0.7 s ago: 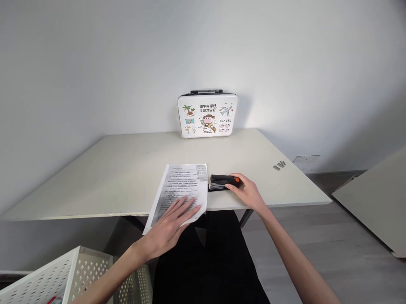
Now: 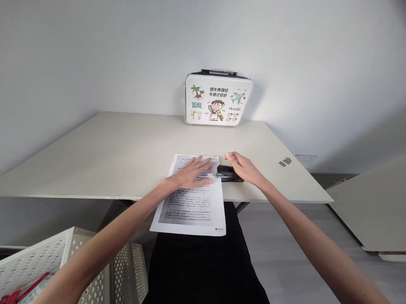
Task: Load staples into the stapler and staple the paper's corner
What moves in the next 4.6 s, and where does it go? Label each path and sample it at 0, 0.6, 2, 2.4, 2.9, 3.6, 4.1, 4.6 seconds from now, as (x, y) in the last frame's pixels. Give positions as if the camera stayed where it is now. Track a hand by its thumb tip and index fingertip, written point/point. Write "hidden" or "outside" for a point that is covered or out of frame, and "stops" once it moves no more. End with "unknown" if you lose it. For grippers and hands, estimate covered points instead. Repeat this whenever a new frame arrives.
black stapler with orange button: (229, 173) (230, 174) (231, 176) (242, 171) (229, 173) (260, 176) (271, 174) (246, 170)
printed paper sheets: (192, 193) (200, 196) hidden (200, 194) (190, 193) (195, 184) (247, 156) (250, 158)
left hand: (213, 182)/(215, 164) (220, 188)/(220, 166) unknown
right hand: (228, 154)/(225, 159) (214, 154)/(214, 163) (212, 159)/(213, 165) (213, 164)/(209, 159) (225, 173)/(223, 168) (262, 179)/(262, 174) (275, 178)/(273, 172) (246, 175)/(246, 168)

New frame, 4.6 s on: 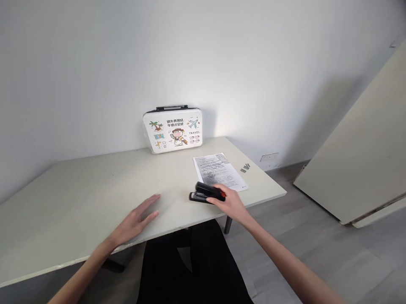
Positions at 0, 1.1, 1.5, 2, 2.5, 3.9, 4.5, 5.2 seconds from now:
black stapler with orange button: (208, 193) (174, 197) (168, 208) (182, 197) (173, 186) (146, 170) stops
short silver staple strip: hidden hidden hidden (161, 225) (161, 225) (174, 200) (243, 166) (246, 171)
left hand: (158, 213)/(161, 196) (132, 201)/(137, 199) (145, 204)/(153, 195) (140, 201)/(147, 201) (160, 206)/(159, 186) (139, 199)/(142, 191) (141, 194)/(144, 187) (138, 198)/(142, 191)
right hand: (208, 198)/(209, 191) (172, 203)/(174, 198) (173, 212)/(163, 217) (186, 203)/(180, 198) (166, 194)/(172, 188) (176, 203)/(177, 203) (246, 169)/(249, 167) (240, 187)/(234, 178)

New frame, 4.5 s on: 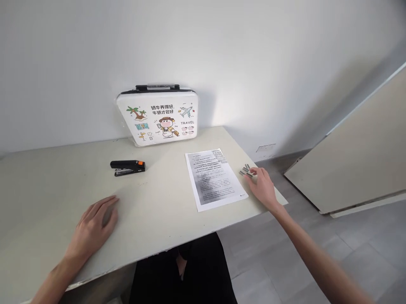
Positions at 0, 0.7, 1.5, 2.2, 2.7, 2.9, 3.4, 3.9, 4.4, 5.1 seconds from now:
printed paper sheets: (214, 177) (214, 177) (138, 222) (121, 228) stops
short silver staple strip: (244, 173) (248, 182) (248, 182) hidden hidden hidden hidden hidden hidden hidden
bunch of silver staple strips: (246, 169) (246, 169) (246, 169) (241, 174) (201, 167) (181, 168) (146, 167) stops
left hand: (117, 211)/(121, 200) (113, 215)/(119, 204) (120, 225)/(122, 204) (142, 175)/(143, 163) (136, 178)/(137, 166) (126, 201)/(126, 183) (120, 220)/(124, 201) (123, 214)/(126, 197) (89, 229)/(90, 211) (76, 245)/(78, 226)
right hand: (247, 176)/(250, 173) (238, 199)/(232, 186) (190, 241)/(181, 224) (231, 171)/(239, 162) (197, 167)/(195, 165) (176, 168)/(174, 165) (143, 161)/(141, 164) (142, 152)/(137, 162) (172, 171)/(170, 173) (205, 206)/(201, 205)

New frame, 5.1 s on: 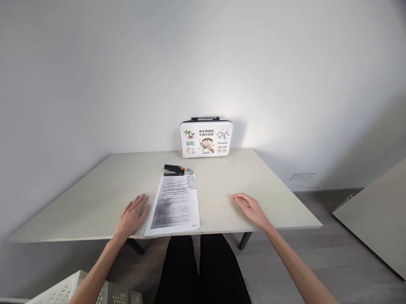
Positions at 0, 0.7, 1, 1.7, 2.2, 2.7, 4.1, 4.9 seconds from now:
black stapler with orange button: (174, 170) (174, 170) (174, 170) (176, 170) (189, 168) (232, 199) stops
left hand: (148, 208)/(148, 199) (150, 207)/(149, 199) (150, 200)/(150, 193) (177, 171)/(177, 167) (187, 168)/(188, 165) (230, 199)/(232, 196) (190, 169)/(190, 168) (197, 170)/(194, 173)
right hand: (237, 199)/(233, 201) (238, 200)/(236, 203) (238, 199)/(237, 203) (239, 197)/(249, 206) (240, 196)/(247, 205) (246, 191)/(241, 194) (242, 192)/(238, 195) (243, 192)/(238, 195)

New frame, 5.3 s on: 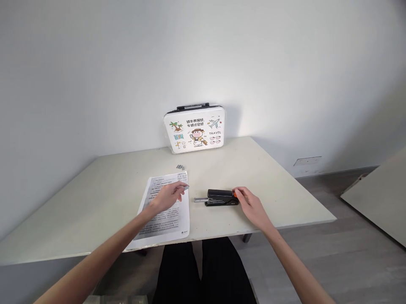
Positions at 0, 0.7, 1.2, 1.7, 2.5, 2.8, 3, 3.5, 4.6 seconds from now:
printed paper sheets: (160, 209) (160, 209) (160, 209) (160, 209) (160, 209) (160, 209) (160, 209) (160, 209) (168, 216)
short silver staple strip: (187, 187) (195, 196) (199, 193) (200, 195) (199, 196) (202, 198) (203, 198) hidden hidden
left hand: (184, 187)/(187, 189) (198, 191)/(197, 201) (199, 191)/(200, 203) (200, 192)/(197, 205) (202, 196)/(201, 195) (202, 198)/(203, 197) (203, 199)/(203, 198) (202, 209)/(201, 207) (173, 250)/(187, 230)
right hand: (237, 190)/(232, 192) (238, 190)/(233, 194) (239, 190)/(234, 194) (238, 190)/(234, 195) (239, 189)/(235, 195) (239, 190)/(235, 194) (239, 190)/(235, 195) (230, 200)/(228, 193) (229, 204)/(229, 199)

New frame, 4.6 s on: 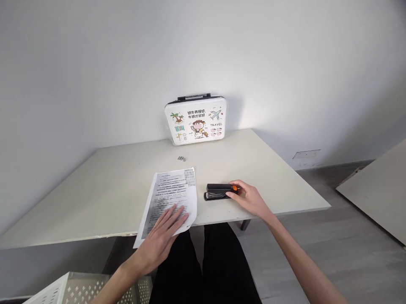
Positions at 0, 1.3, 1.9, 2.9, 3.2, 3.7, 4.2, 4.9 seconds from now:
black stapler with orange button: (221, 192) (218, 192) (215, 193) (218, 192) (222, 193) (233, 183) (269, 190) (201, 188)
printed paper sheets: (170, 203) (188, 219) (191, 220) (187, 220) (175, 220) (190, 212) (247, 167) (250, 167)
left hand: (176, 233)/(188, 215) (214, 205)/(214, 182) (216, 205)/(216, 186) (212, 206)/(210, 184) (199, 203)/(199, 183) (176, 226)/(181, 202) (245, 178)/(239, 162) (174, 189)/(177, 182)
right hand: (228, 192)/(228, 187) (202, 177)/(202, 183) (201, 179)/(202, 184) (206, 180)/(203, 179) (227, 197)/(228, 189) (238, 187)/(239, 184) (278, 196)/(276, 190) (205, 190)/(206, 185)

